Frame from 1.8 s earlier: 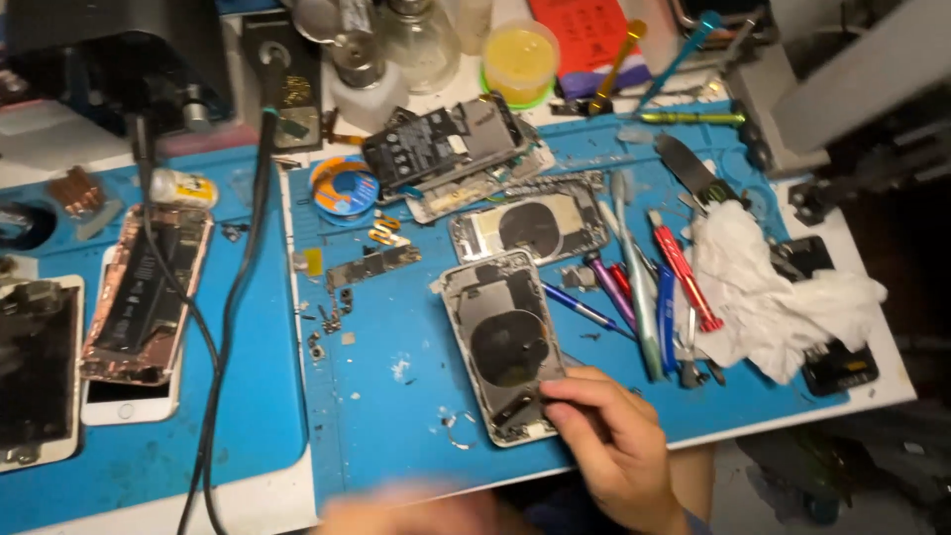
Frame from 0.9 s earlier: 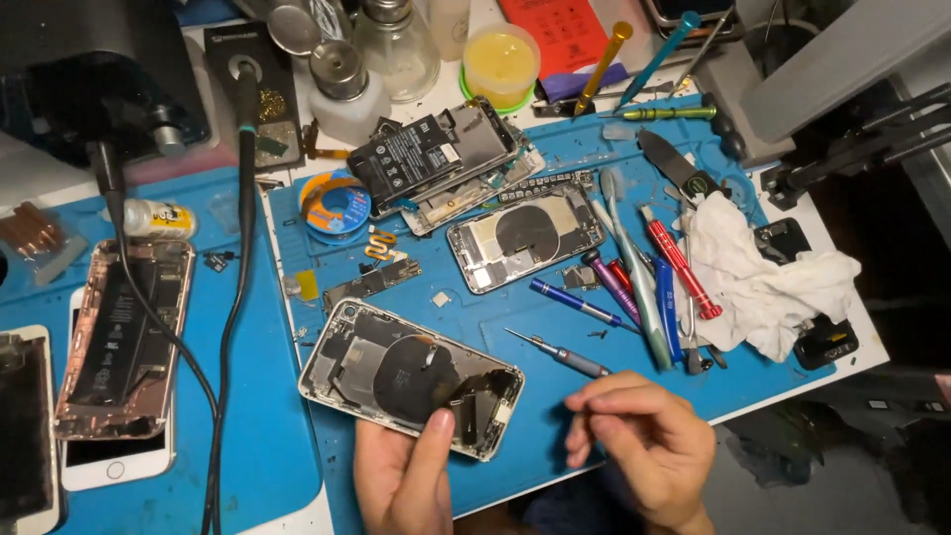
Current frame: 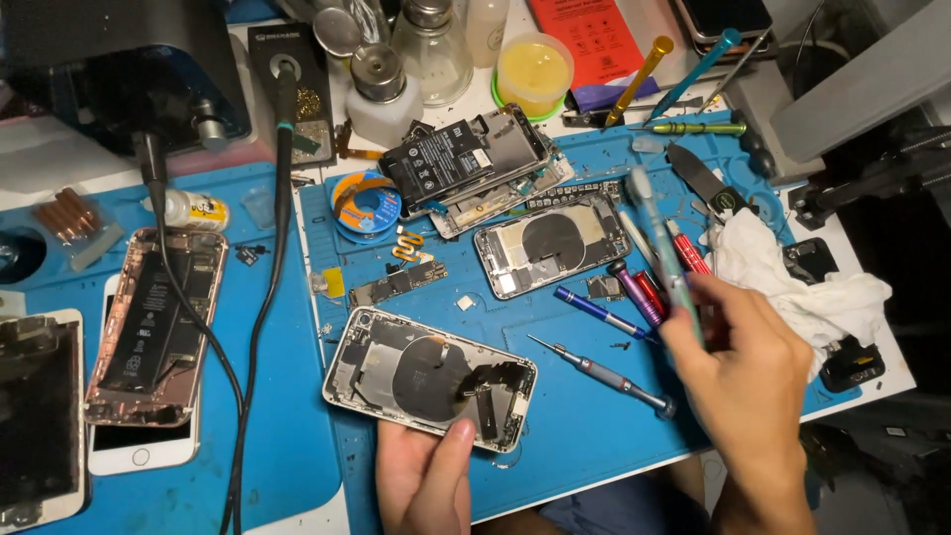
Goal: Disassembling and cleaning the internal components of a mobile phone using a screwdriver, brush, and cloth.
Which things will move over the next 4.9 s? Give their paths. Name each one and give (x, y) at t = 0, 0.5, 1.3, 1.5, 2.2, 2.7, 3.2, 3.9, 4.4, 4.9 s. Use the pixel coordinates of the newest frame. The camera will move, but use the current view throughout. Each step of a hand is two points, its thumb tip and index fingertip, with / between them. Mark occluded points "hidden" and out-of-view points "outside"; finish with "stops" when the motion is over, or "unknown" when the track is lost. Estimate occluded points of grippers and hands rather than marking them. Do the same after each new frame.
white-edged open phone housing: (429, 380) (432, 396) (425, 380) (417, 381) (414, 388) (434, 467) (427, 449) (424, 447) (430, 442) (435, 431)
pale green toothbrush: (669, 265) (693, 428) (584, 429) (569, 443) (674, 366) (597, 345) (559, 429) (550, 447) (725, 354) (713, 303)
left hand: (469, 425)/(410, 352) (477, 445)/(392, 367) (454, 413)/(334, 364) (453, 415)/(329, 371) (454, 422)/(360, 383) (485, 490)/(435, 414) (494, 451)/(422, 406) (494, 445)/(419, 408) (502, 447)/(427, 394) (506, 454)/(432, 386)
right hand: (684, 318)/(692, 280) (716, 455)/(710, 424) (633, 458)/(639, 447) (621, 470)/(621, 445) (664, 436)/(637, 429) (535, 412)/(575, 418) (612, 480)/(592, 424) (618, 496)/(577, 457) (748, 393)/(758, 362) (705, 340)/(717, 307)

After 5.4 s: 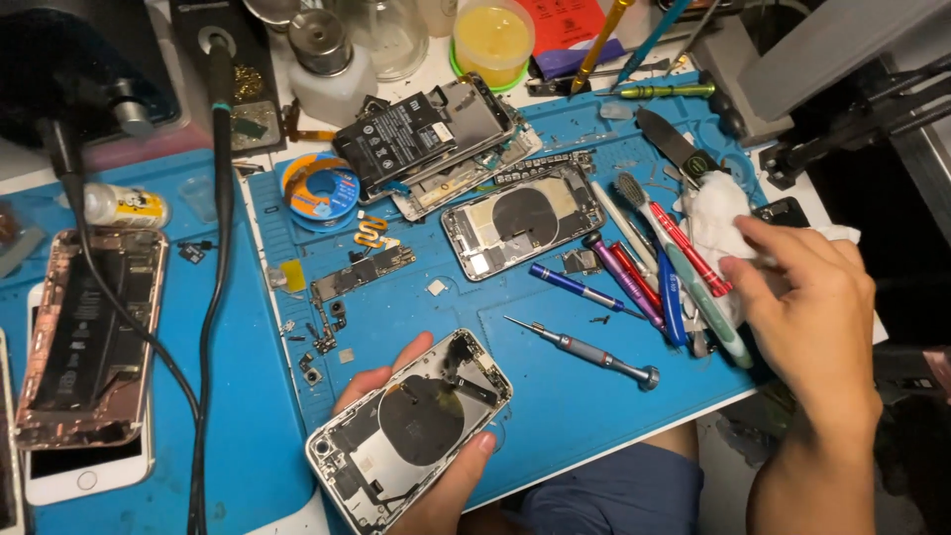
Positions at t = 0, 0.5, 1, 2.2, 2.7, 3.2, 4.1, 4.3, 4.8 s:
white-edged open phone housing: (409, 429) (408, 431) (405, 428) (391, 435) (400, 434) (395, 432) (395, 433) (390, 442) (398, 433)
crumpled white cloth: (731, 226) (802, 238) (592, 349) (533, 397) (552, 397) (547, 408) (547, 386) (487, 390) (633, 395)
left hand: (489, 433)/(400, 373) (484, 437)/(402, 378) (477, 434)/(400, 374) (471, 439)/(400, 386) (467, 437)/(403, 385) (464, 434)/(398, 386) (461, 436)/(397, 384) (476, 443)/(394, 392) (467, 437)/(402, 386)
right hand: (733, 262)/(742, 229) (857, 250)/(863, 222) (645, 353)/(636, 318) (532, 430)/(476, 394) (566, 399)/(555, 372) (560, 412)/(548, 376) (565, 390)/(545, 349) (496, 399)/(463, 339) (607, 412)/(627, 334)

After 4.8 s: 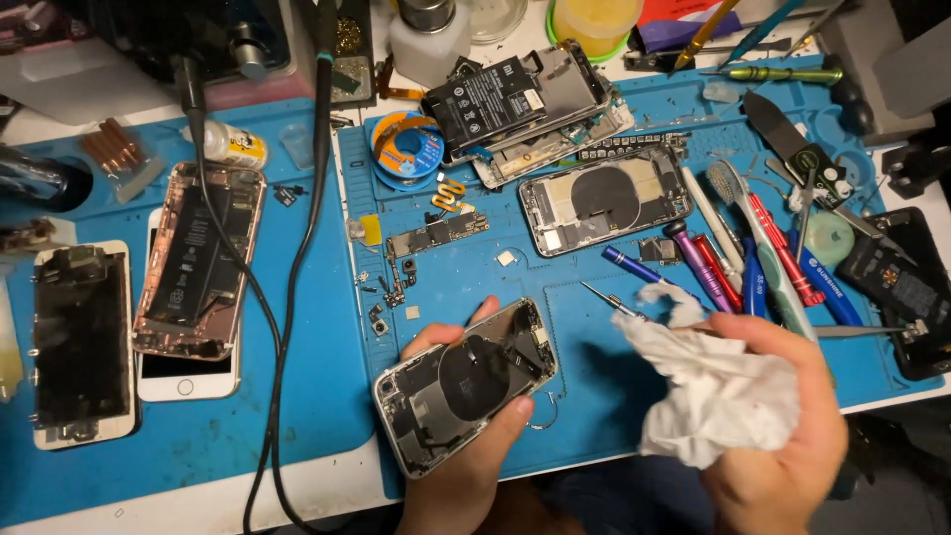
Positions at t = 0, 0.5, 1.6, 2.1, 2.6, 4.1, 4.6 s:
white-edged open phone housing: (465, 386) (460, 386) (467, 390) (466, 386) (467, 384) (478, 401) (483, 402)
crumpled white cloth: (713, 386) (590, 387) (602, 389) (782, 317) (806, 171) stops
silver-gray precision screwdriver: (630, 312) (630, 312) (630, 312) (663, 317) stops
left hand: (531, 401)/(473, 343) (531, 399)/(467, 343) (535, 400)/(479, 350) (535, 397)/(477, 346) (524, 407)/(464, 335) (537, 425)/(485, 358) (542, 422)/(495, 362)
right hand: (682, 400)/(713, 323) (589, 402)/(561, 355) (617, 386)/(593, 373) (720, 346)/(780, 299) unknown

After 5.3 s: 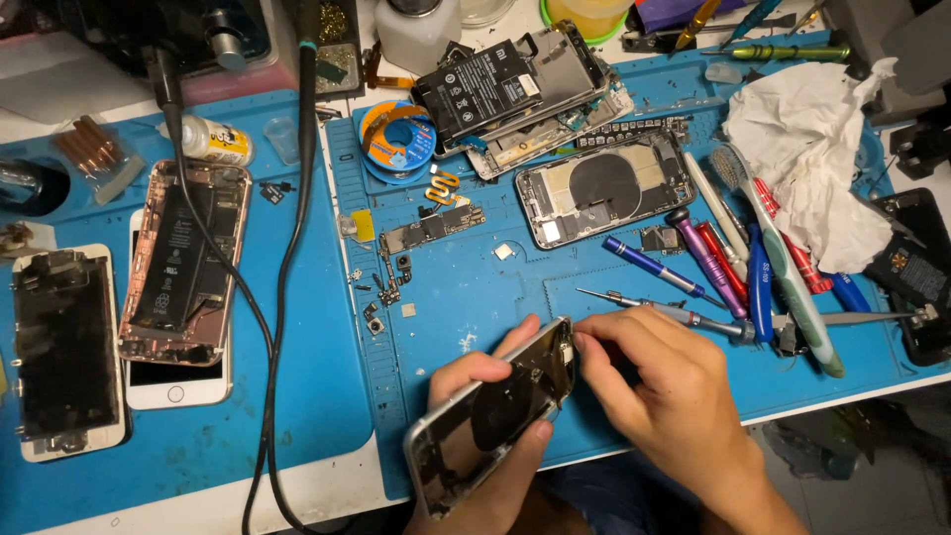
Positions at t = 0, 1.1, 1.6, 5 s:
white-edged open phone housing: (490, 415) (488, 409) (488, 407) (456, 407)
left hand: (546, 425)/(511, 377) (554, 417)/(505, 363) (553, 418)/(498, 349) (480, 408)/(438, 340)
right hand: (582, 341)/(578, 335) (734, 309)/(722, 343) (817, 334)/(836, 333) unknown

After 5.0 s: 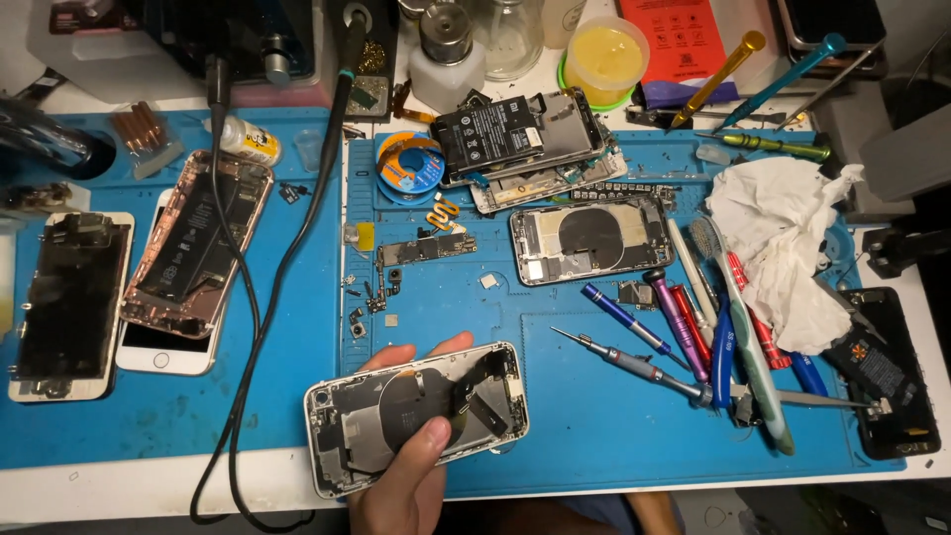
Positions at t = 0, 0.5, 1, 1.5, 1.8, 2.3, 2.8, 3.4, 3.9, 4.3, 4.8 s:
white-edged open phone housing: (416, 418) (424, 420) (419, 409) (409, 406) (411, 409) (420, 422) (431, 421) (422, 415) (424, 416) (439, 437) (444, 446)
left hand: (437, 421)/(413, 353) (451, 416)/(422, 353) (451, 410)/(416, 347) (437, 411)/(407, 341) (439, 417)/(411, 347) (452, 442)/(431, 361) (454, 437)/(443, 364) (445, 435)/(428, 356) (442, 433)/(428, 358) (472, 468)/(455, 398) (482, 471)/(453, 403)

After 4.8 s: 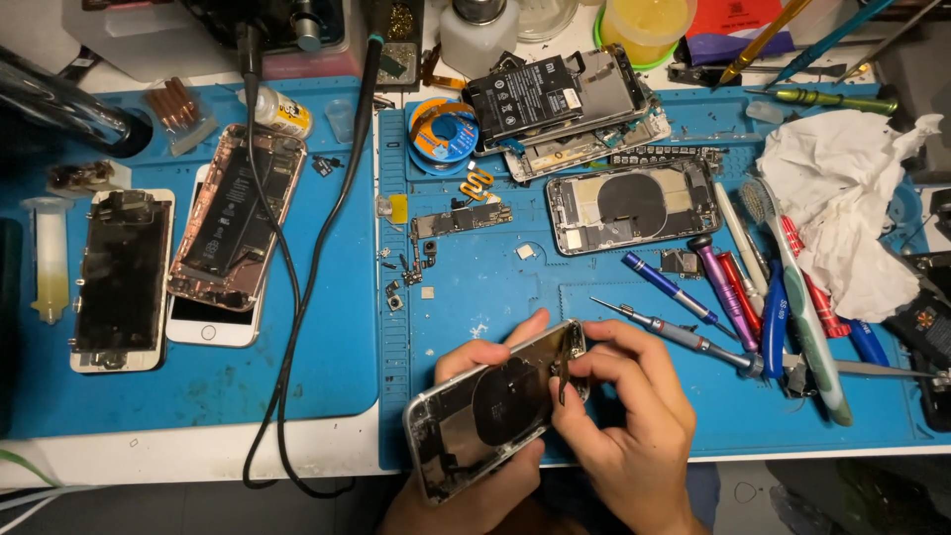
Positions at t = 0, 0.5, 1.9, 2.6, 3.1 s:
white-edged open phone housing: (495, 410) (503, 410) (487, 406) (486, 408) (464, 378)
left hand: (541, 433)/(505, 366) (547, 441)/(514, 367) (540, 438)/(495, 369) (533, 430)/(501, 371) (515, 422)/(456, 328)
right hand: (565, 380)/(573, 371) (574, 378)/(585, 376) (571, 374)/(569, 362) (562, 378)/(563, 371) (576, 377)/(561, 337)

